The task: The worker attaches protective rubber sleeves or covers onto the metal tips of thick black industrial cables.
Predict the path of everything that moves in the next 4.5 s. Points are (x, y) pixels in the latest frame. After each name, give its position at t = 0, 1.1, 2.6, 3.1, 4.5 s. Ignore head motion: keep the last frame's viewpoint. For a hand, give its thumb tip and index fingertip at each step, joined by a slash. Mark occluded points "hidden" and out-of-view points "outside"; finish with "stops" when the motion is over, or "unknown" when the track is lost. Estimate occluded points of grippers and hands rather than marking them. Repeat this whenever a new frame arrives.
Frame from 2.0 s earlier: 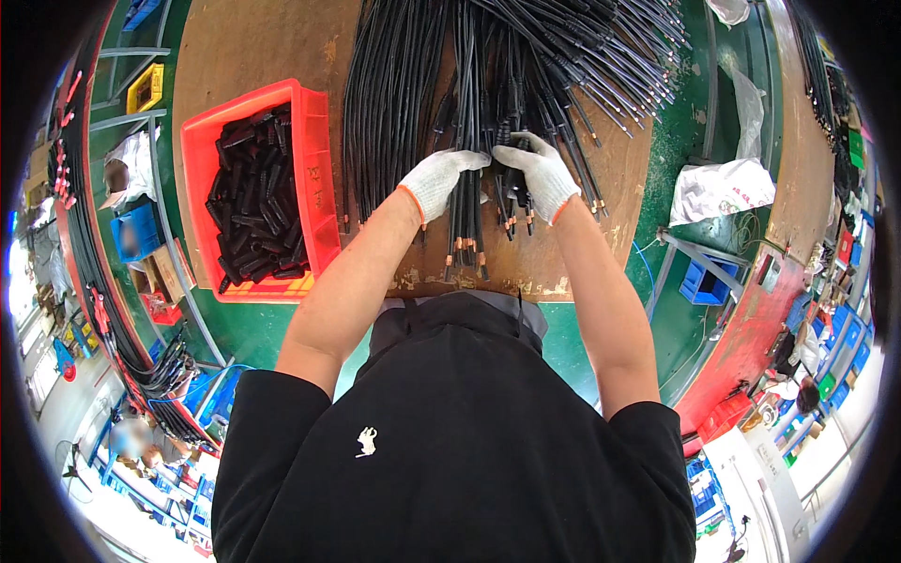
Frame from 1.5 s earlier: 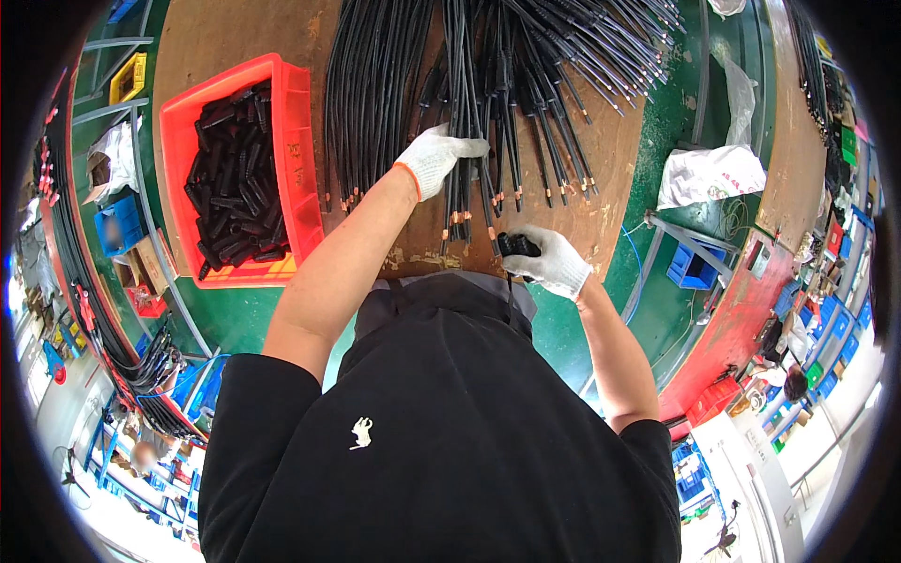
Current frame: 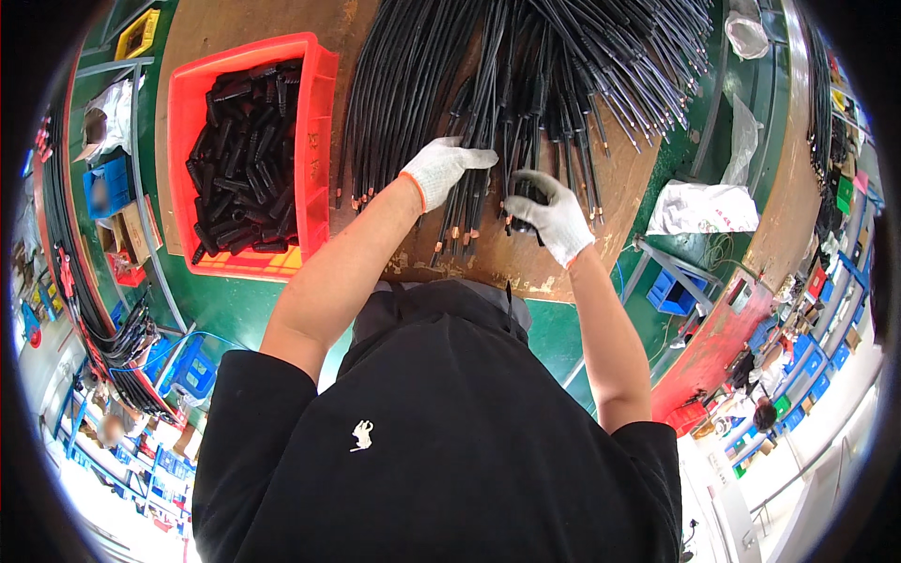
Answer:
handful of black rubber sleeves: (525, 211) (512, 224) (513, 262) (508, 258) (500, 254)
left hand: (494, 157)/(489, 153) (502, 155)/(494, 159) (501, 157)/(492, 150) (509, 162)/(499, 155) (492, 157)/(472, 147)
right hand: (508, 202)/(513, 180) (495, 199)/(495, 197) (501, 273)/(502, 251) (503, 251)/(498, 241) (487, 264)/(491, 239)

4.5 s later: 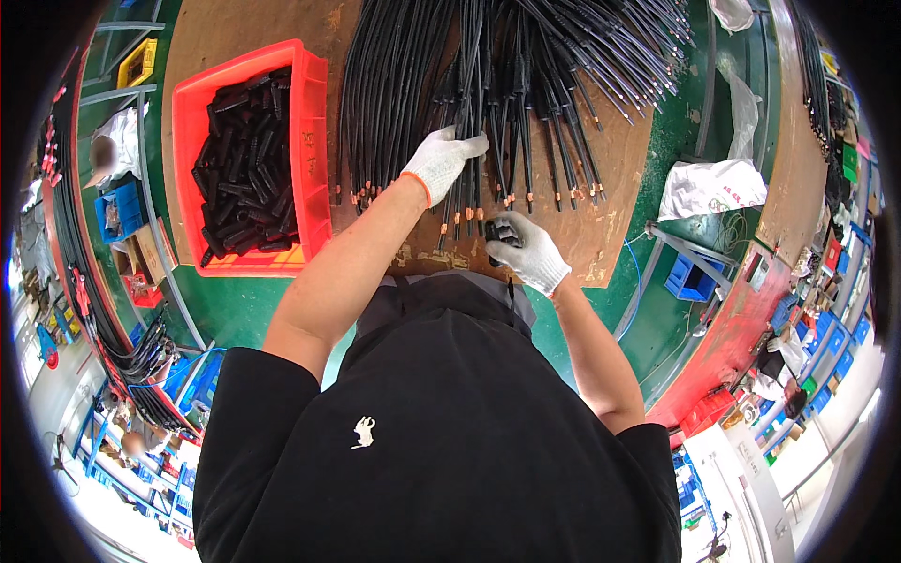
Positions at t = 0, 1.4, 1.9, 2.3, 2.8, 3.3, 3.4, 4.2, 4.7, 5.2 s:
bunch of black cables: (466, 155) (462, 143) (464, 137) (494, 166) (517, 150) hidden hidden hidden (445, 151) (469, 145)
handful of black rubber sleeves: (501, 236) (493, 215) hidden hidden hidden hidden hidden hidden hidden hidden
handful of black rubber sleeves: hidden hidden hidden hidden hidden (262, 229) (274, 192) (266, 190) (449, 126) (502, 178)
left hand: (484, 141)/(465, 136) (477, 139)/(477, 145) (478, 139)/(475, 155) (497, 143)/(497, 138) (513, 145)/(515, 134) (504, 138)/(514, 135) (491, 143)/(503, 142) (474, 139)/(491, 136) (444, 147)/(453, 154) (500, 173)/(481, 166)
right hand: (488, 247)/(492, 224) (477, 216)/(482, 196) (501, 55)/(520, 41) (345, 87)/(341, 66) (287, 162)/(262, 151) (280, 227)/(266, 185) (280, 221)/(269, 185) (253, 213)/(255, 202) (419, 97)/(422, 104) (476, 192)/(493, 177)

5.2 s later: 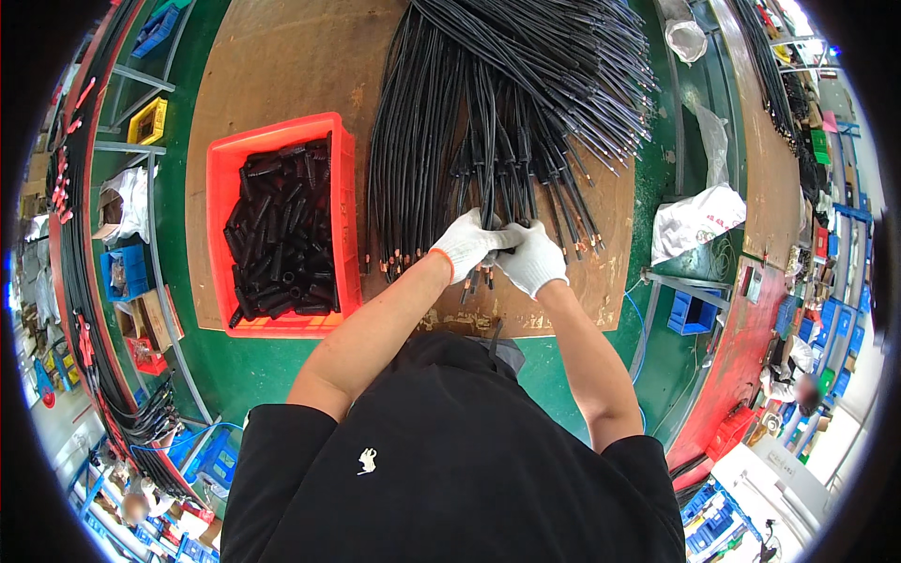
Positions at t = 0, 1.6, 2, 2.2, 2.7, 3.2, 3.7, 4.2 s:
bunch of black cables: (487, 211) (485, 221) (473, 206) (468, 202) (478, 198) (482, 210) (492, 205) (500, 204)
handful of black rubber sleeves: (515, 239) (532, 318) (522, 236) (527, 181) (509, 195) (522, 233) (539, 298) (544, 309)
left hand: (516, 233)/(498, 229) (502, 225)/(498, 229) (481, 207)/(481, 224) (477, 205)/(478, 219) (489, 194)/(497, 203) (490, 200)/(493, 211) (510, 206)/(505, 222) (525, 210)/(522, 221)
right hand: (495, 254)/(507, 239) (507, 310)/(510, 313) (495, 206)/(495, 218) (500, 158)/(501, 169) (506, 173)/(507, 160) (511, 200)/(507, 203) (522, 303)/(530, 292) (526, 289)/(523, 296)

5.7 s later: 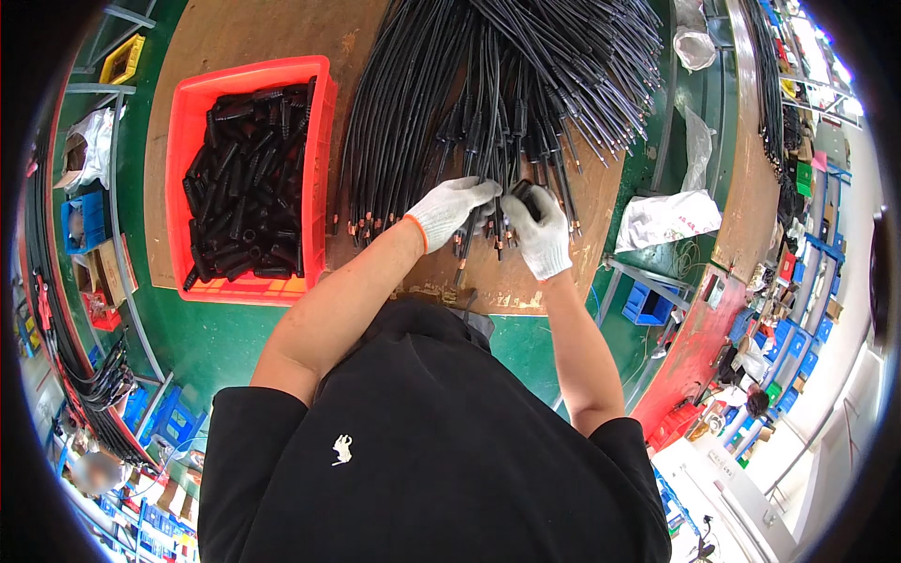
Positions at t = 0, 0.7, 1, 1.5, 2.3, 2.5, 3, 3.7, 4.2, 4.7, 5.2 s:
handful of black rubber sleeves: (525, 201) (510, 284) (506, 288) (540, 149) (502, 270) (498, 286) (526, 321) (467, 259) (434, 269) (451, 287) (440, 264)
bunch of black cables: hidden hidden hidden (386, 149) (376, 160) (382, 151) (387, 142) (411, 154) (405, 170) stops
left hand: (496, 187)/(494, 201) (494, 184)/(491, 198) (509, 198)/(501, 212) (443, 183)/(431, 180) (406, 153)/(384, 133) (408, 151)/(379, 130) (409, 144)/(384, 131) (435, 141)/(437, 145) (427, 164)/(429, 168) (422, 169)/(425, 169) (426, 170)/(421, 164)
right hand: (505, 206)/(510, 199) (493, 302)/(501, 282) (492, 272)/(491, 277) (520, 115)/(523, 118) (507, 254)/(501, 234) (503, 277)/(497, 259) (529, 305)/(524, 298) (479, 233)/(473, 225) (430, 246)/(433, 238) (438, 287)/(438, 279) (430, 241)/(428, 242)

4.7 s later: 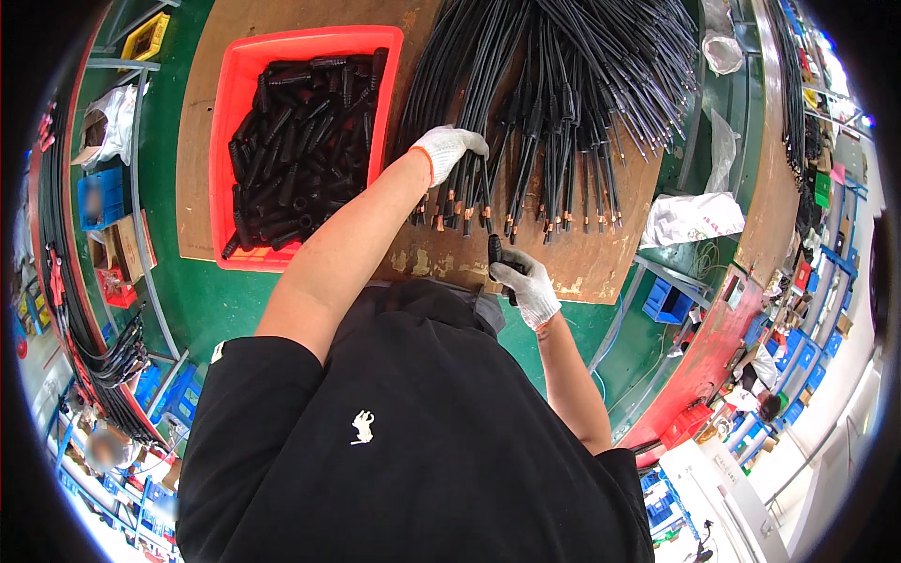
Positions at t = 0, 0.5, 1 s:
handful of black rubber sleeves: (504, 267) (496, 244) (521, 123)
right hand: (492, 267)/(491, 259) (488, 221)/(483, 222) (523, 95)/(516, 101)

